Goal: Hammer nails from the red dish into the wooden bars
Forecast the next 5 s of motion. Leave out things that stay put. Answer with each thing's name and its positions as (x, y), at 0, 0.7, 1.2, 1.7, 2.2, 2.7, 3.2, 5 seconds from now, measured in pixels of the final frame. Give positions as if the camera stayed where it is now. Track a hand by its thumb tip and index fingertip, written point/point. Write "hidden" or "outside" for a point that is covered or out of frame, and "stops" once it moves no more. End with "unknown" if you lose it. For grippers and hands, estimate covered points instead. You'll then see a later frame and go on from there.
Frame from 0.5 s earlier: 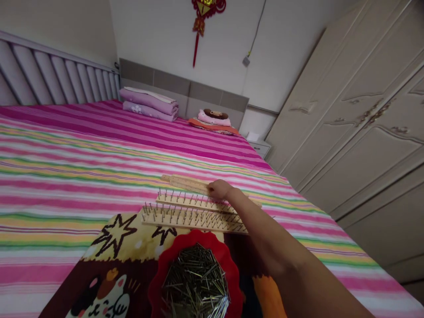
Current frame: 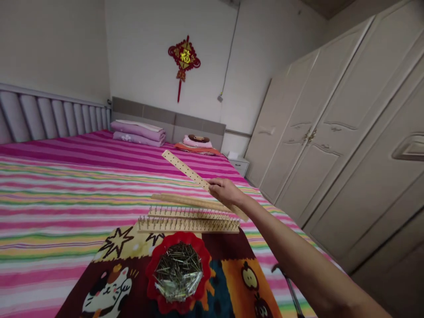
wooden bar with holes: (205, 185) outside (207, 317) outside outside outside outside outside
right hand: (203, 189)/(202, 185) outside/(202, 311) outside/(218, 304) outside unknown

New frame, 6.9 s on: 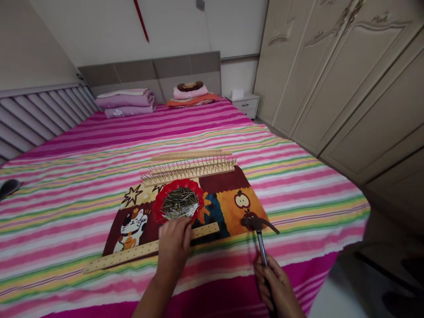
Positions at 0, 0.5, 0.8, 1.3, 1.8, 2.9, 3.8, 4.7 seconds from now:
small metal nail: hidden hidden (184, 202) (195, 210) (209, 219) (215, 221) hidden hidden
left hand: (189, 226)/(191, 220) (191, 207)/(192, 211) (187, 203)/(187, 206) (196, 215)/(193, 208) (213, 219)/(208, 215) (214, 222)/(215, 224) (200, 215)/(203, 212) (192, 207)/(193, 209)
right hand: (259, 260)/(257, 267) (257, 259)/(258, 265) (258, 259)/(258, 265) (257, 261)/(259, 264) (257, 262)/(259, 264) (256, 267)/(249, 260) (258, 257)/(251, 235) (263, 265)/(254, 240)

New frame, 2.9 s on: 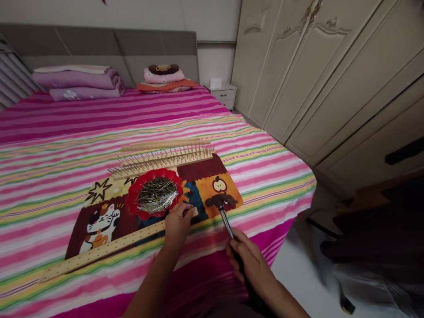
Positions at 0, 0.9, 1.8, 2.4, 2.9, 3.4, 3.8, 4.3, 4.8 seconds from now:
claw hammer with black grip: (232, 238) (234, 228) (236, 236) (237, 238) (236, 239) (236, 241) stops
small metal nail: hidden hidden hidden hidden hidden hidden (164, 195) (178, 207) (184, 208)
left hand: (192, 209)/(193, 210) (177, 203)/(181, 200) (169, 196)/(171, 199) (169, 199)/(170, 201) (168, 198)/(168, 200) (167, 199)/(168, 202) (165, 197)/(164, 194) (181, 210)/(178, 206) (186, 208)/(183, 206)
right hand: (229, 240)/(224, 236) (231, 231)/(225, 214) (235, 237)/(228, 219) (235, 239)/(228, 221) (235, 240)/(229, 223) (233, 242)/(228, 224) stops

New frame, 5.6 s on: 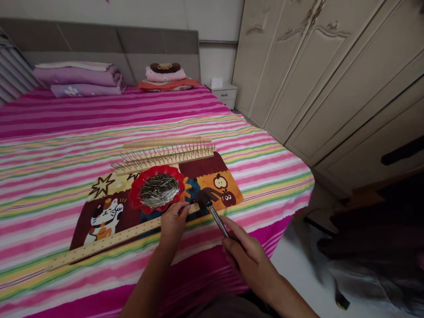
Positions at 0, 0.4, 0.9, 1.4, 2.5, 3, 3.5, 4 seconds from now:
claw hammer with black grip: (227, 235) (212, 229) (233, 216) (233, 217) (233, 217) (232, 217) (223, 225) (206, 231)
left hand: (188, 206)/(189, 206) (188, 206)/(190, 208) (176, 202)/(178, 199) (169, 193)/(170, 198) (180, 208)/(180, 205) (181, 208)/(181, 205) (183, 208)/(182, 208) (183, 209)/(184, 211)
right hand: (225, 237)/(217, 217) (212, 233)/(201, 214) (231, 214)/(228, 202) (231, 216)/(228, 204) (232, 217)/(228, 204) (232, 217)/(228, 204) (222, 227)/(214, 210) (206, 233)/(196, 218)

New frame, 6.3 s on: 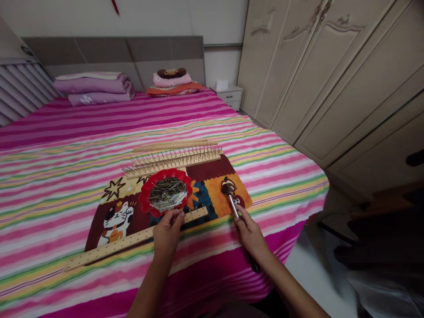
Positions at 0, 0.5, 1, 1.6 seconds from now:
claw hammer with black grip: (237, 217) (223, 238) (212, 236) (240, 212)
left hand: (183, 213)/(183, 213) (185, 215)/(186, 215) (184, 216)/(186, 216) (161, 203)/(163, 201)
right hand: (236, 217)/(233, 204) (223, 240)/(212, 222) (211, 237)/(200, 220) (239, 214)/(235, 199)

